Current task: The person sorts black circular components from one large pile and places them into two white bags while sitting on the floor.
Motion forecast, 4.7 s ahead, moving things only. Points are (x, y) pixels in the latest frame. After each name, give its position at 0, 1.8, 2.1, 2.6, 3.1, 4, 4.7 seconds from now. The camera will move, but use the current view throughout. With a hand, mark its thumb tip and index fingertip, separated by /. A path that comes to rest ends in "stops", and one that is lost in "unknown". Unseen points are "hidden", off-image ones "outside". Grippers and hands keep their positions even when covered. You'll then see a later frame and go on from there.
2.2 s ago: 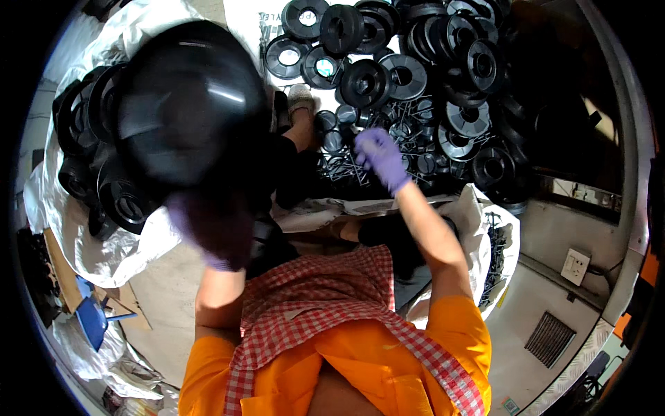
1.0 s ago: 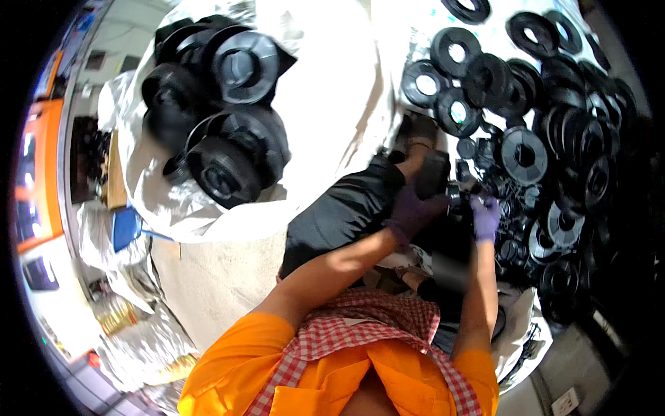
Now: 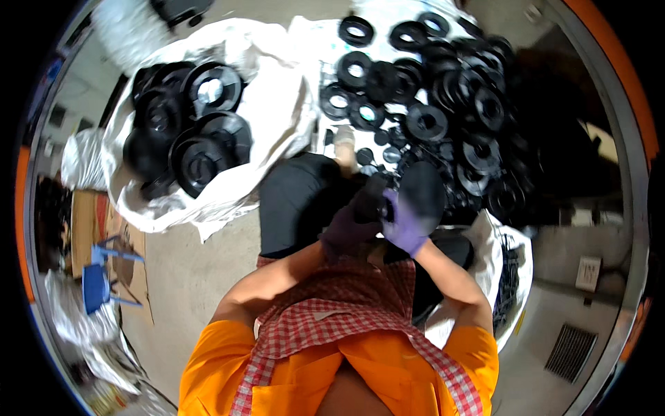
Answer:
black plastic wheel: (370, 200) (164, 132) stops
black plastic wheel: (427, 124) (353, 161) (348, 169) (359, 204) (364, 203) (335, 152) (207, 71)
black plastic wheel: (481, 153) (481, 153) (481, 153) (481, 153) (481, 153) (481, 153) (425, 158)
left hand: (379, 229)/(374, 195) (362, 162)/(358, 150) (363, 171)/(360, 162) (365, 209)/(373, 200) (375, 217)/(376, 195) (329, 185)/(324, 158) (369, 178)/(374, 174)
right hand: (378, 221)/(380, 193) (394, 196)/(393, 195) (392, 189)/(397, 191) (372, 227)/(374, 211) (369, 231)/(377, 202) (402, 181)/(401, 179) (446, 149)/(439, 149)

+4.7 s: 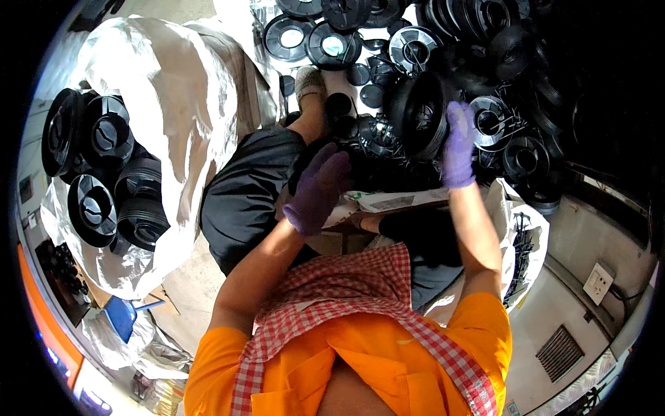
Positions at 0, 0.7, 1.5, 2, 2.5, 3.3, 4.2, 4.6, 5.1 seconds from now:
black plastic wheel: (421, 114) (342, 159) (359, 224) (361, 231) (350, 254) (333, 245) (336, 226) (344, 203) (343, 203)
left hand: (338, 163)/(347, 150) (352, 182)/(348, 144) (372, 258)/(365, 204) (363, 271)/(360, 213) (348, 286)/(371, 254) (336, 236)/(353, 232) (335, 251)/(352, 233) (361, 250)/(359, 210) (355, 259)/(364, 222)
right hand: (453, 105)/(442, 98) (362, 173)/(369, 170) (370, 242)/(379, 234) (366, 238)/(394, 210) (366, 257)/(354, 254) (348, 267)/(340, 266) (349, 255)/(343, 247) (347, 233)/(335, 212) (349, 230)/(341, 209)

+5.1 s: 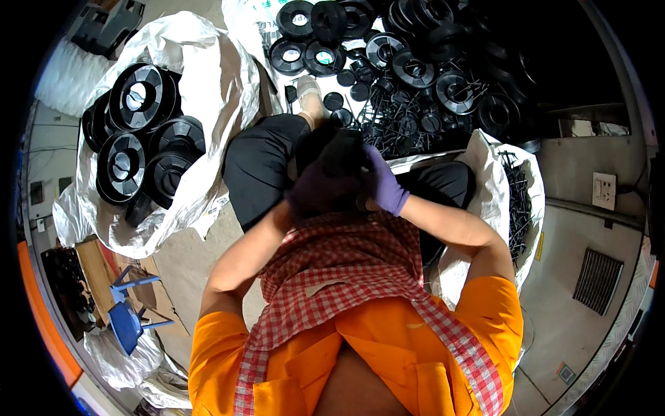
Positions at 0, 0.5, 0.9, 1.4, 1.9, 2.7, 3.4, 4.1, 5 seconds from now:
black plastic wheel: (343, 156) (351, 150) (138, 100) (146, 97) stops
black plastic wheel: (414, 69) (414, 69) (414, 69) (360, 97) (318, 113) (319, 171) (351, 169) (127, 139) (127, 139)
black plastic wheel: hidden hidden hidden hidden hidden (354, 105) (354, 105) (355, 109) (335, 133)
left hand: (356, 182)/(359, 152) (353, 179)/(346, 150) (164, 122)/(164, 84) (346, 137)/(340, 124) (347, 134)/(338, 133) (346, 170)/(354, 149) (362, 193)/(355, 162) (304, 118)/(304, 107) (340, 145)/(332, 124)
right hand: (349, 168)/(341, 156) (351, 165)/(347, 146) (392, 95)/(397, 79) (362, 138)/(367, 118) (337, 119)/(332, 112) (359, 190)/(346, 167) (358, 176)/(358, 158) (369, 112)/(371, 101) (347, 149)/(352, 126)

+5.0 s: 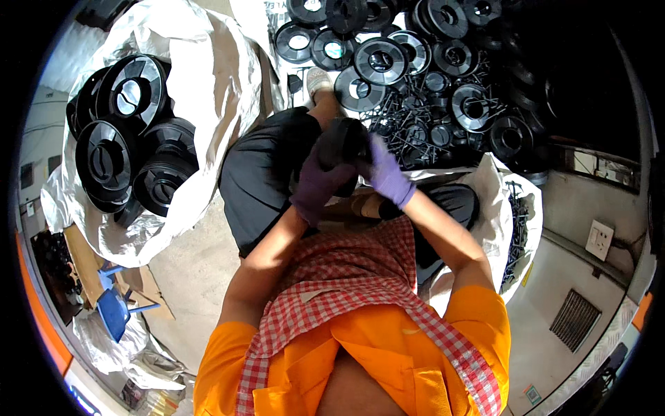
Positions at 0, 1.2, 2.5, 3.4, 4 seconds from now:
black plastic wheel: (343, 146) (224, 92) (130, 89) stops
black plastic wheel: (359, 89) (359, 89) (350, 122) (340, 180) (359, 169)
left hand: (348, 164)/(341, 136) (251, 161)/(220, 139) (337, 139)/(345, 132) (343, 191)/(353, 161) (364, 210)/(346, 160)
right hand: (353, 162)/(361, 135) (370, 140)/(372, 143) (418, 127)/(429, 114) (355, 202)/(345, 184) (367, 173)/(359, 167)

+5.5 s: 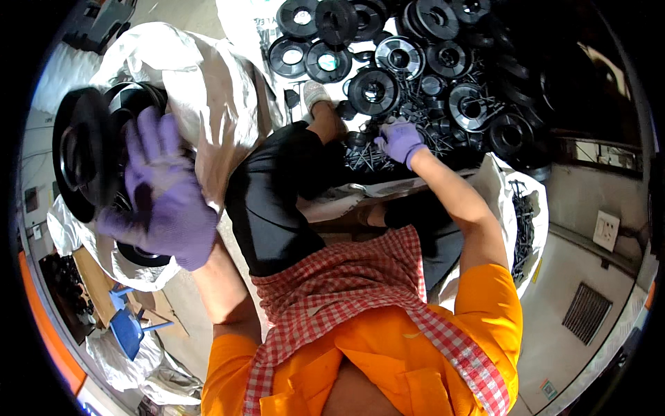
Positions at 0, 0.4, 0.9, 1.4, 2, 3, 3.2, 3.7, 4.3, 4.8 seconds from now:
black plastic wheel: (85, 151) (132, 126) (132, 126) (132, 126) (132, 126) (132, 126) (132, 126) hidden hidden hidden
black plastic wheel: (373, 92) (374, 117) (333, 148) (332, 152) (352, 186) (354, 180) (352, 176) (93, 125) (140, 134) (140, 134)
black plastic wheel: (471, 106) (471, 106) (471, 106) (471, 106) (471, 106) (471, 106) (471, 106) (469, 102) (354, 138) (342, 127)
small black plastic cap: hidden (350, 89) (350, 89) (370, 134) hidden hidden hidden hidden hidden hidden
left hand: (120, 205)/(130, 128) (335, 155)/(338, 149) (352, 162)/(340, 153) (348, 169)/(344, 157) (361, 213)/(369, 185) (367, 223)/(360, 190) (365, 214)/(359, 182) (136, 162)/(143, 110) (362, 164)/(355, 145) (356, 153)/(347, 144)
right hand: (377, 138)/(385, 134) (374, 146)/(368, 137) (341, 128)/(333, 108) (379, 132)/(374, 122) (364, 204)/(358, 177) (356, 204)/(360, 165) (362, 205)/(362, 159) (445, 121)/(451, 102) (373, 116)/(373, 110) (401, 110)/(411, 100)

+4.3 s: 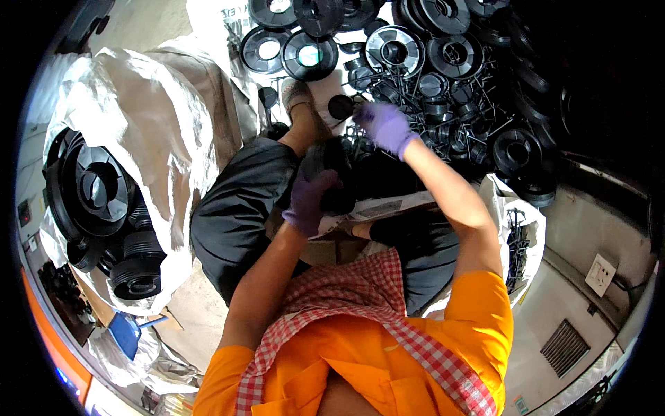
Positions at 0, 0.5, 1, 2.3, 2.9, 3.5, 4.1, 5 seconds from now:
black plastic wheel: (330, 175) (312, 172) (318, 266) (337, 208) (91, 197) stops
black plastic wheel: (516, 153) (516, 153) (516, 153) (516, 153) (504, 140) (332, 166) (324, 210) (327, 248)
left hand: (343, 189)/(337, 163) (335, 182)/(327, 166) (326, 234)/(340, 204) (338, 232)/(323, 196) (305, 200)/(301, 158) (327, 188)/(321, 164) (330, 215)/(327, 190) (325, 264)/(337, 233)
right hand: (361, 125)/(363, 117) (395, 116)/(408, 106) (341, 227)/(332, 211) (344, 217)/(339, 185) (511, 148)/(518, 134) (409, 147)/(414, 135) (434, 131)/(442, 113) (348, 256)/(332, 246)

